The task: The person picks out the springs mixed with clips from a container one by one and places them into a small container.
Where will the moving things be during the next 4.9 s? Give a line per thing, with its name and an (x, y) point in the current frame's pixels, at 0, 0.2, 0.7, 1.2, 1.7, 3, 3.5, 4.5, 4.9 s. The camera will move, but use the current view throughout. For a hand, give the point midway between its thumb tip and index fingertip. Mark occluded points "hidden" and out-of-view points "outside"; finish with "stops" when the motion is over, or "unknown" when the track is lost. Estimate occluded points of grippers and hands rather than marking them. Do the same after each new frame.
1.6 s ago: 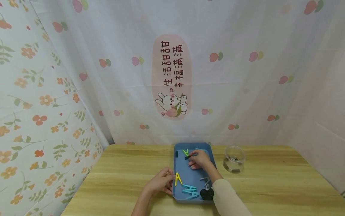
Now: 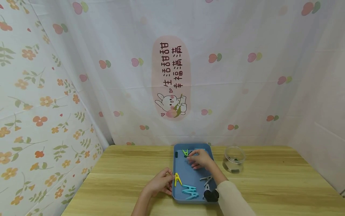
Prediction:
small black spring: (187, 156) (186, 156) (187, 155) (189, 154) (190, 154) (195, 156) (198, 157) (206, 155) (209, 154)
right hand: (190, 159) (190, 159) (191, 158) (192, 157) (194, 157) (199, 159) (202, 160) (210, 158) (213, 158)

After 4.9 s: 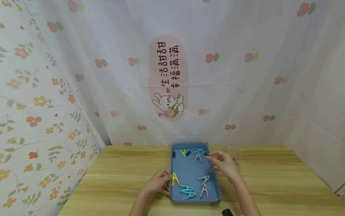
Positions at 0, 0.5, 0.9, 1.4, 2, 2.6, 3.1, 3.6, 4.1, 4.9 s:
small black spring: (206, 154) (211, 153) (215, 153) (220, 152) (224, 152) (229, 152) (231, 153) (232, 154) (231, 155) hidden
right hand: (211, 158) (215, 157) (219, 157) (224, 156) (228, 155) (234, 155) (236, 157) stops

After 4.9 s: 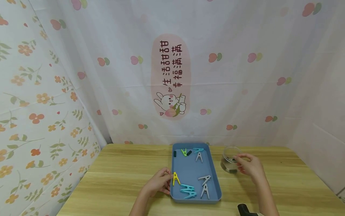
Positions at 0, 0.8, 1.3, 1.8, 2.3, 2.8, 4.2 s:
right hand: (238, 157) (237, 156) (235, 156) (231, 155) (227, 155) (224, 156) (211, 154)

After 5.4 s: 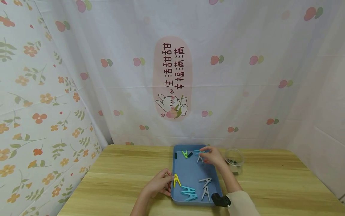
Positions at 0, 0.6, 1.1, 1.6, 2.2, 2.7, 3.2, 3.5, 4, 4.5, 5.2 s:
right hand: (202, 153) (197, 154) (196, 155) (194, 155) stops

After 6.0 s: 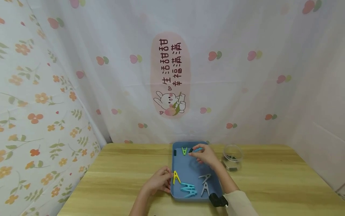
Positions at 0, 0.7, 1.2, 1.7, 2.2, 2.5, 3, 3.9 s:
small black spring: (191, 151) (192, 152) (195, 152) (196, 152) (198, 153) (199, 152) (202, 152) (208, 150)
right hand: (193, 153) (194, 155) (197, 155) (198, 155) (200, 155) (201, 155) (205, 154) (210, 153)

